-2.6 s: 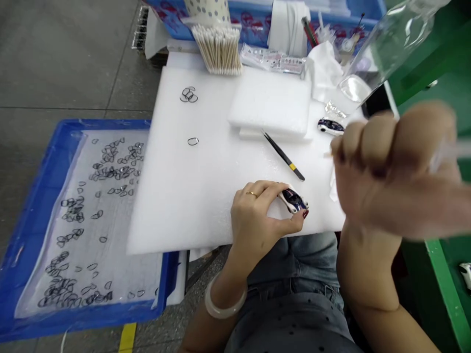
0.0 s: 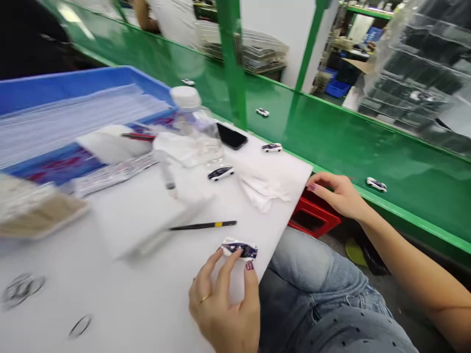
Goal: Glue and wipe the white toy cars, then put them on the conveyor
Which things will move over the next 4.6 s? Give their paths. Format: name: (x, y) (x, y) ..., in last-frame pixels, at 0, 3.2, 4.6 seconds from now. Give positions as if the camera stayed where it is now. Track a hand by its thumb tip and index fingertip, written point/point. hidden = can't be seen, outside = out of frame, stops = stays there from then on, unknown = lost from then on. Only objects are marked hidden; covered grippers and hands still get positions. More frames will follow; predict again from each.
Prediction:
white toy car with dark roof: (263, 112) (263, 112) (278, 155)
white wiping cloth: (261, 188) (345, 185) (290, 143)
left hand: (241, 266)/(237, 252) outside unknown
right hand: (309, 187)/(306, 189) (338, 181)/(331, 184) (284, 155)/(278, 143)

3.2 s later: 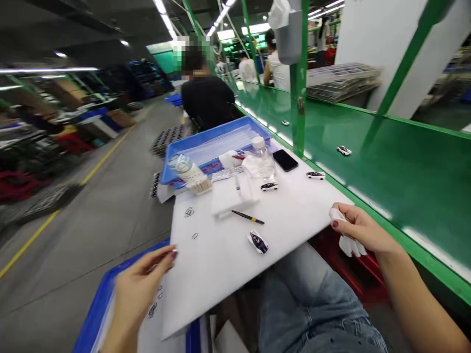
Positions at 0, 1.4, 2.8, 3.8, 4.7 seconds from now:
white toy car with dark roof: (269, 186) (269, 186) (315, 184) (310, 182) (310, 182)
white toy car with dark roof: (344, 150) (316, 183) (306, 177) stops
white wiping cloth: (346, 233) (328, 175) (321, 177) (361, 260) (246, 142)
right hand: (328, 224)/(337, 227) (320, 186)/(319, 174) (321, 185)/(319, 180) (345, 236)/(348, 234) (248, 143)/(249, 137)

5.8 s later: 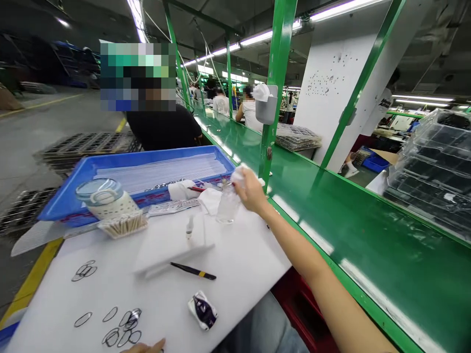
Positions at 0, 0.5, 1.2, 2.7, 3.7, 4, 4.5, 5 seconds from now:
white wiping cloth: (238, 177) (244, 232) (207, 311) (226, 295) (224, 297) (227, 292) (229, 295) (229, 300)
right hand: (234, 183)/(238, 173) (230, 207)/(236, 216) (194, 316)/(187, 320) (210, 301)/(208, 302) (210, 302)/(212, 306) (211, 300)/(210, 303) (210, 303)/(210, 305) (223, 307)/(210, 306)

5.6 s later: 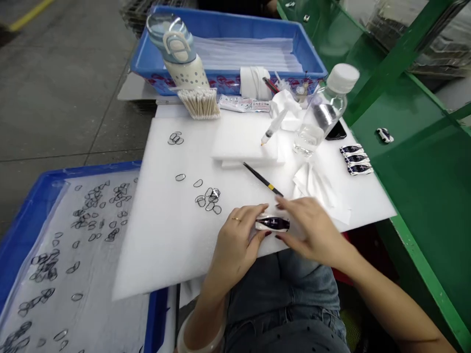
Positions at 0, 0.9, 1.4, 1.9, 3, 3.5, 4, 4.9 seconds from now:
clear glue syringe: (274, 126) (274, 126) (274, 126) (303, 142) (312, 196) (312, 163) (312, 120) (269, 131)
white toy car with dark roof: (273, 224) (378, 234) (425, 238) (425, 238) (425, 238) (425, 238) (425, 238) hidden
white toy car with dark roof: (384, 135) (394, 137) (258, 237) (270, 221) (273, 215) (274, 214) (277, 222) (271, 212)
white wiping cloth: (316, 188) (316, 188) (316, 188) (316, 188) (316, 188) (316, 188) (316, 188) (348, 198)
right hand: (281, 225)/(272, 196) (392, 137)/(402, 130) (269, 205)/(262, 203) (275, 144)/(264, 150) (334, 164)/(311, 217) unknown

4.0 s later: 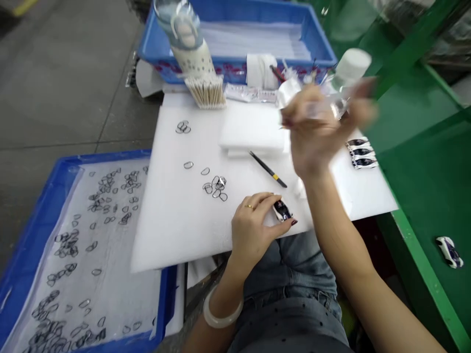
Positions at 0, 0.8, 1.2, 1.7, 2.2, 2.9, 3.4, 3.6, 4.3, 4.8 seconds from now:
clear glue syringe: (324, 106) (277, 120) stops
white toy car with dark roof: (282, 211) (276, 202) (276, 202) (276, 202) (276, 202) (276, 202) (276, 200) (278, 202) (277, 203) (281, 207)
white wiping cloth: (301, 189) (347, 193) (373, 195) (334, 211) (284, 210) (320, 203) (292, 207) (290, 205) (290, 205) (295, 202)
left hand: (291, 215)/(281, 198) (219, 193)/(230, 189) (220, 206)/(229, 206) (251, 207)/(255, 202) (280, 211)/(278, 205) (281, 217)/(281, 211) (278, 211)/(282, 203) (276, 209)/(276, 200) (272, 207)/(274, 198) (280, 212)/(280, 190)

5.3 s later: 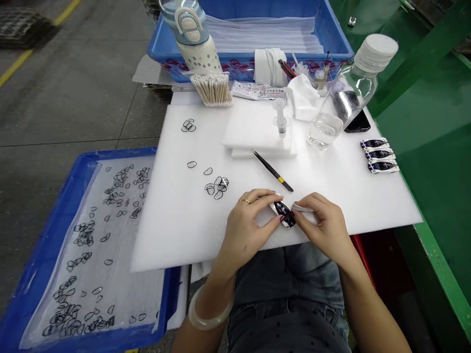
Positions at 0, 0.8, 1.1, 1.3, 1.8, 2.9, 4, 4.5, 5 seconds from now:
clear glue syringe: (281, 118) (281, 118) (281, 118) (281, 118) (281, 118) (307, 109) (331, 196) (332, 202) (279, 121)
white toy car with dark roof: (383, 167) (383, 167) (383, 167) (383, 167) (387, 167) (283, 218) (280, 209) (280, 209) (281, 219)
white toy car with dark roof: (284, 213) (285, 216) (286, 216) (408, 202) outside stops
white wiping cloth: (300, 207) (340, 172) (338, 188) stops
left hand: (278, 213)/(285, 199) (279, 216)/(284, 205) (266, 204)/(263, 183) (267, 206)/(265, 190) (272, 209)/(273, 200) (293, 234)/(284, 202) (287, 215)/(283, 202) (287, 215)/(283, 202) (284, 230)/(283, 203)
right hand: (295, 212)/(293, 211) (336, 196)/(333, 181) (285, 221)/(285, 194) (380, 202)/(401, 182) (373, 169)/(409, 154) (279, 115)/(278, 132) (390, 171)/(327, 215) (393, 194)/(325, 219) (302, 103)/(290, 109)

